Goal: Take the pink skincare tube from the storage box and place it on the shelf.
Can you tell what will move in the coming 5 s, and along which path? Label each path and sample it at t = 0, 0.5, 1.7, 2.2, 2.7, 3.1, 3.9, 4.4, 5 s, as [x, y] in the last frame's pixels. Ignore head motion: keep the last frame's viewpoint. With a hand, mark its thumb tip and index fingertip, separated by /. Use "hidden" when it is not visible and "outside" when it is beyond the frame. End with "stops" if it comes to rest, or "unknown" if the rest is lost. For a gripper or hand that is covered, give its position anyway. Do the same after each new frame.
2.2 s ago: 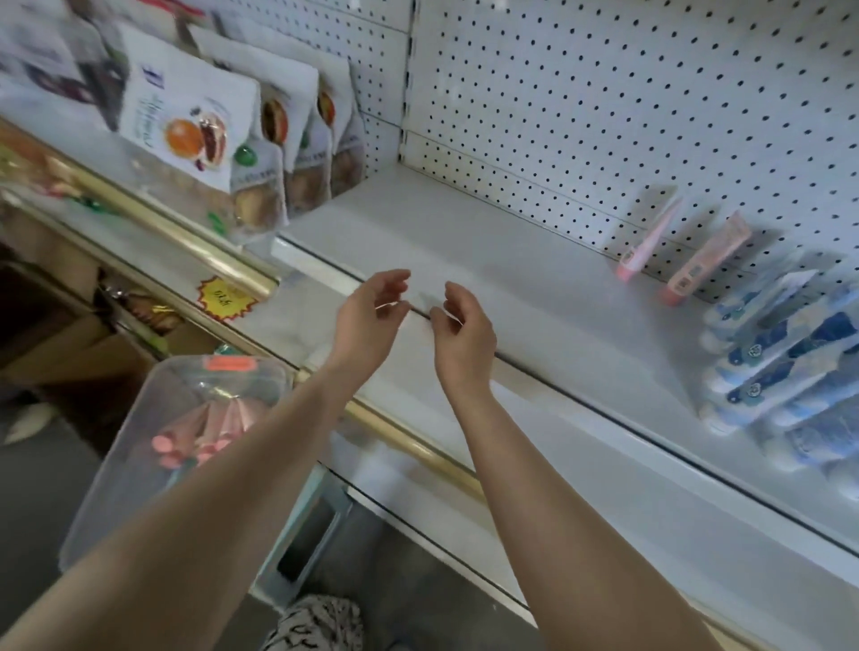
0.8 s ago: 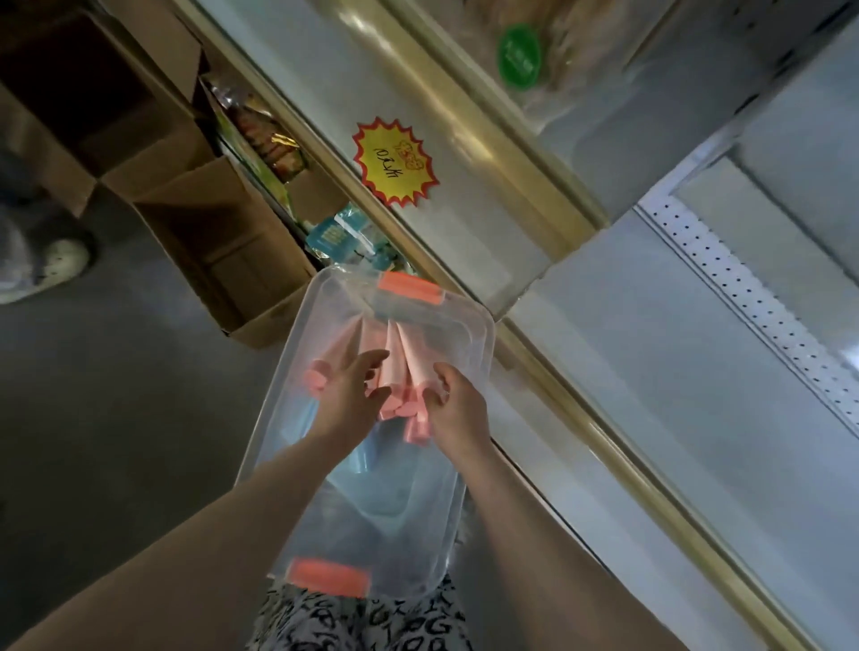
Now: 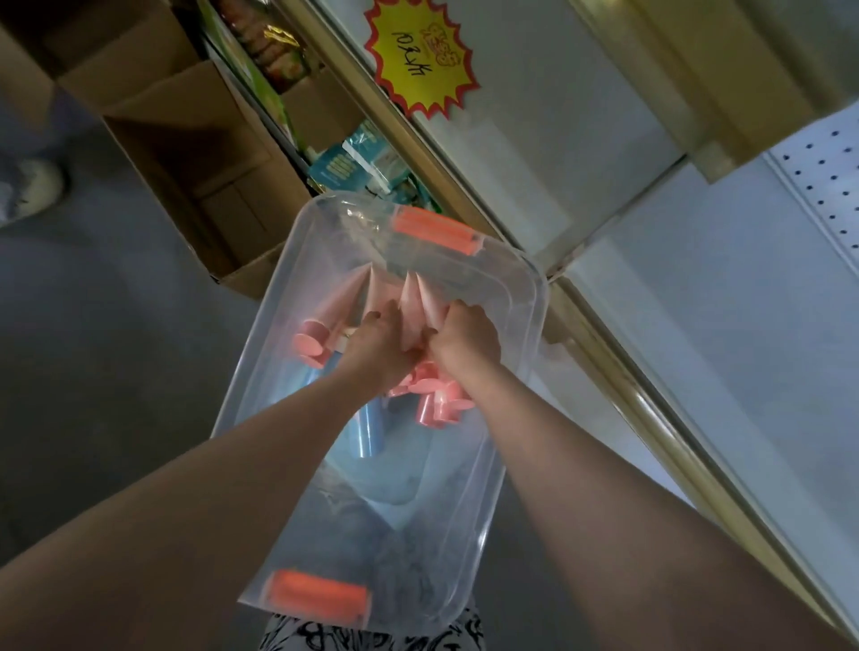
pink skincare tube: [411, 315] [393, 338] outside hidden hidden hidden hidden hidden hidden
pink skincare tube: [434, 309] [446, 366] hidden hidden hidden hidden hidden hidden hidden
left hand: [425, 341]/[397, 311] [392, 360]/[387, 332] outside unknown
right hand: [426, 327]/[444, 316] [438, 381]/[425, 371] outside unknown

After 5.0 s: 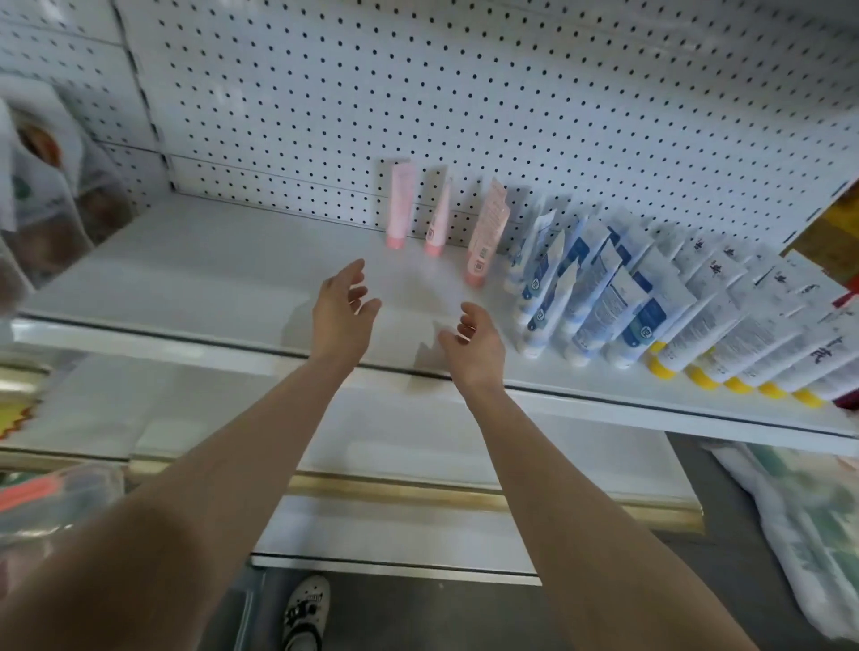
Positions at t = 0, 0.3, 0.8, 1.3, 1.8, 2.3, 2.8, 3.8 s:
pink skincare tube: hidden hidden hidden hidden [62, 561] [62, 561] [83, 545] [78, 569]
left hand: [370, 299]/[359, 260] [331, 364]/[319, 319] [128, 470]/[113, 416] outside outside outside outside outside
right hand: [445, 331]/[462, 305] [399, 378]/[411, 343] [195, 465]/[203, 419] outside outside [47, 588]/[62, 558] [64, 574]/[96, 532] [43, 600]/[95, 575]

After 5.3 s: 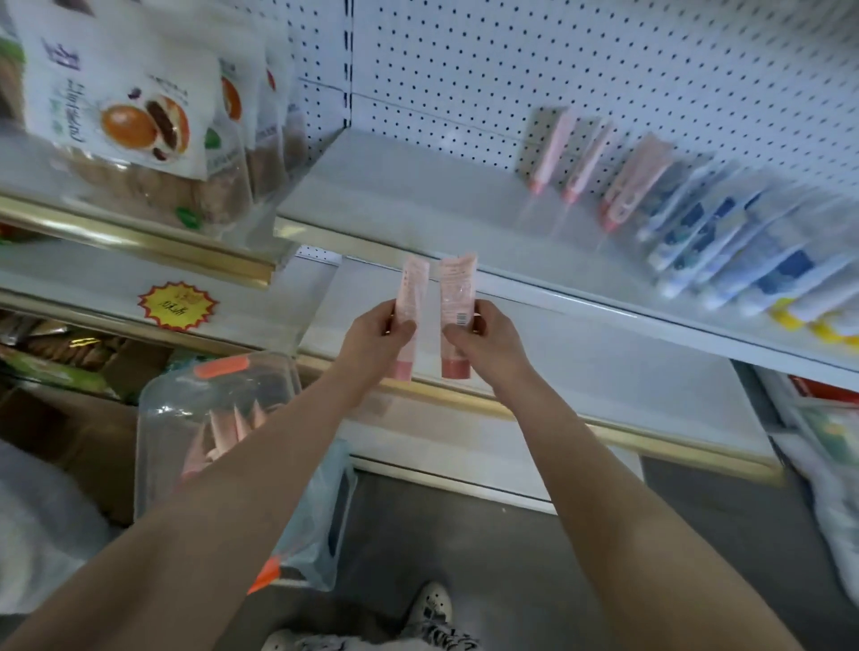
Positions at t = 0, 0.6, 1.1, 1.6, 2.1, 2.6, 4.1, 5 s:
pink skincare tube: [409, 315] [536, 254] [562, 201] [553, 163] stops
pink skincare tube: [456, 315] [587, 270] [618, 208] [605, 179] [601, 172] stops
left hand: [414, 325]/[418, 309] [547, 263]/[553, 246] [573, 212]/[579, 198] [564, 181]/[562, 164] [556, 181]/[557, 154] [563, 189]/[552, 161] [351, 321]/[355, 287] [202, 454]/[206, 425]
right hand: [448, 326]/[454, 306] [577, 280]/[583, 265] [608, 226]/[614, 214] [589, 193]/[603, 183] [586, 187]/[598, 177] [586, 204]/[610, 193] [406, 333]/[404, 309] [260, 438]/[253, 420]

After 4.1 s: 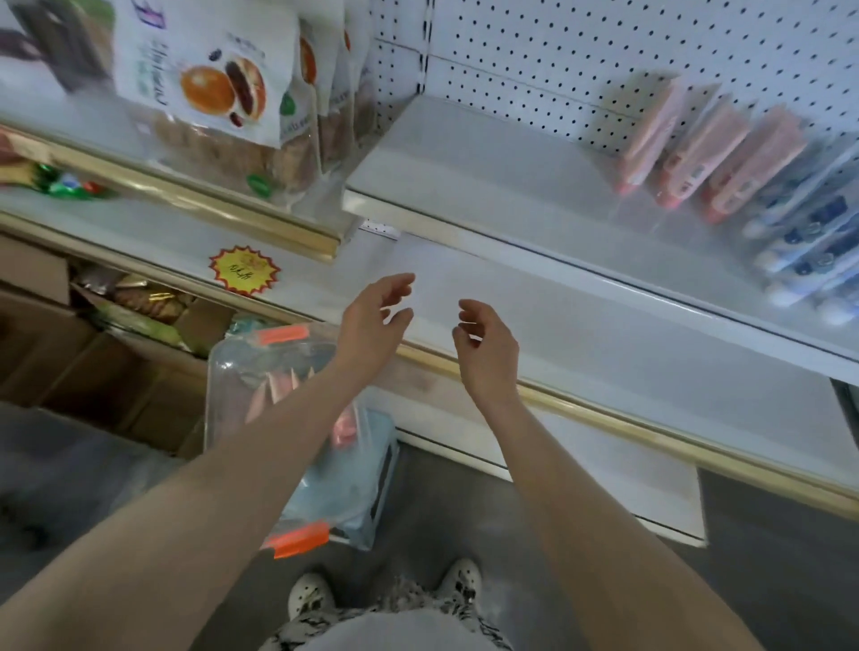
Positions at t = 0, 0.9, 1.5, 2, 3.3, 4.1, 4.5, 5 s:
pink skincare tube: hidden [258, 392] [258, 392] [265, 394] [272, 398] [270, 381] [347, 329] [543, 270]
pink skincare tube: hidden [306, 392] [306, 392] [305, 388] [303, 396] [326, 364] [416, 337] [602, 300]
left hand: [405, 312]/[412, 277] [253, 426]/[258, 398] [270, 422]/[267, 401] [281, 413]/[267, 396] [285, 439]/[275, 415] [292, 394]/[285, 382] [364, 351]/[353, 333] [540, 297]/[529, 274]
right hand: [461, 328]/[461, 302] [307, 416]/[301, 398] [308, 403]/[311, 385] [310, 389]/[320, 383] [293, 417]/[310, 401] [320, 390]/[337, 366] [406, 363]/[429, 334] [585, 324]/[603, 299]

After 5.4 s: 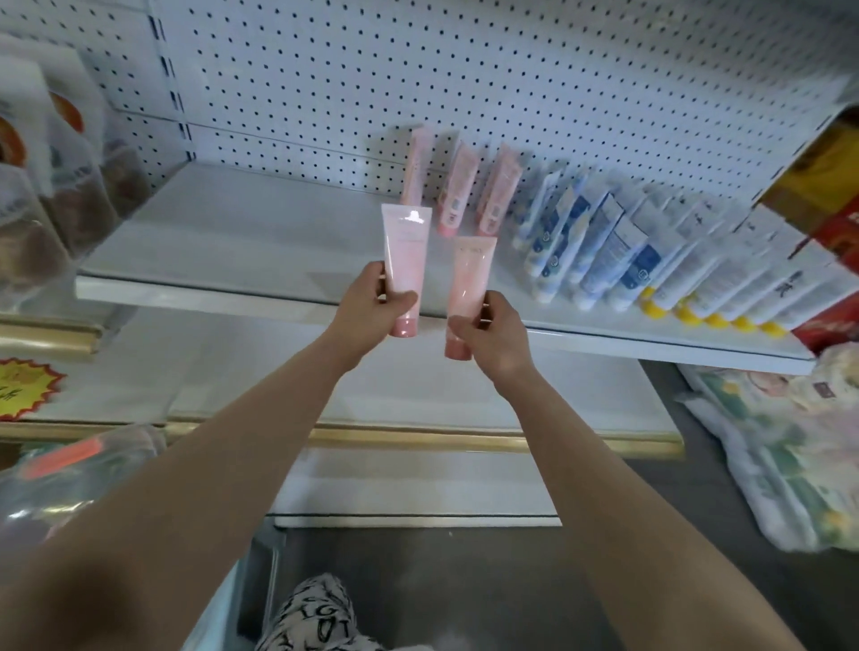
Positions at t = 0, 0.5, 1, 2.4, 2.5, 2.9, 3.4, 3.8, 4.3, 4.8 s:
pink skincare tube: [404, 266] [439, 223] [456, 209] stops
pink skincare tube: [467, 295] [502, 246] [510, 224] stops
left hand: [411, 294]/[401, 276] [443, 250]/[437, 233] [460, 233]/[454, 214] [441, 274]/[428, 244] [427, 278]/[420, 252] [358, 302]/[355, 280] [157, 374]/[157, 352] [3, 469]/[11, 447] outside [47, 589]/[48, 558]
right hand: [457, 320]/[469, 304] [489, 272]/[505, 255] [492, 242]/[511, 234] [471, 282]/[492, 263] [461, 286]/[480, 270] [412, 306]/[424, 288] [225, 386]/[238, 362] [102, 467]/[112, 448] [75, 544]/[74, 528] [116, 541]/[112, 529]

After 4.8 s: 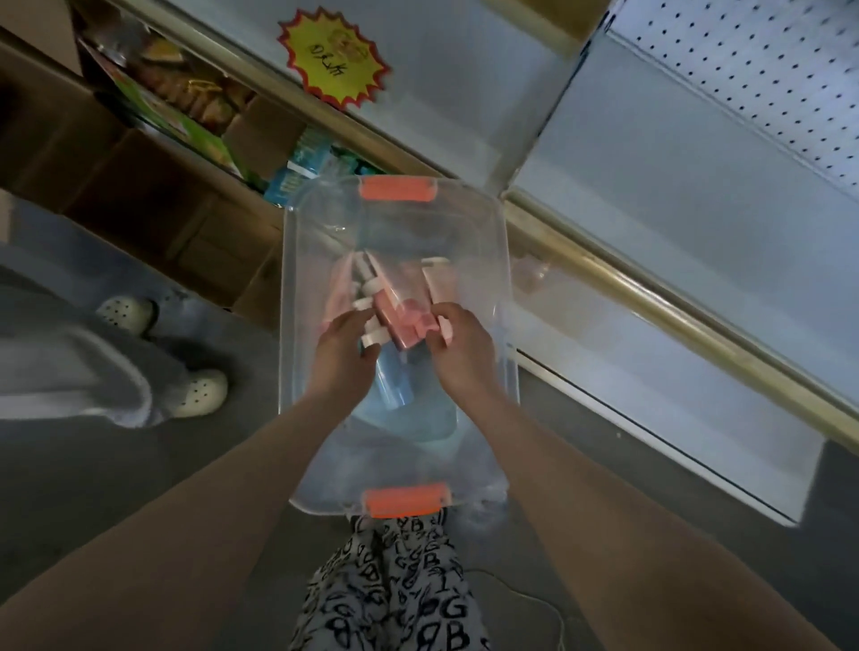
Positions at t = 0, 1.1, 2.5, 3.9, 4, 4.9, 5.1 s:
pink skincare tube: [338, 290] [350, 289] [479, 315] outside outside outside outside
pink skincare tube: [397, 295] [392, 293] [526, 317] outside outside outside outside
left hand: [370, 345]/[370, 310] [355, 331]/[348, 283] [480, 332]/[468, 303] outside outside outside outside
right hand: [436, 330]/[430, 312] [388, 303]/[407, 277] [514, 369]/[528, 329] outside outside outside outside

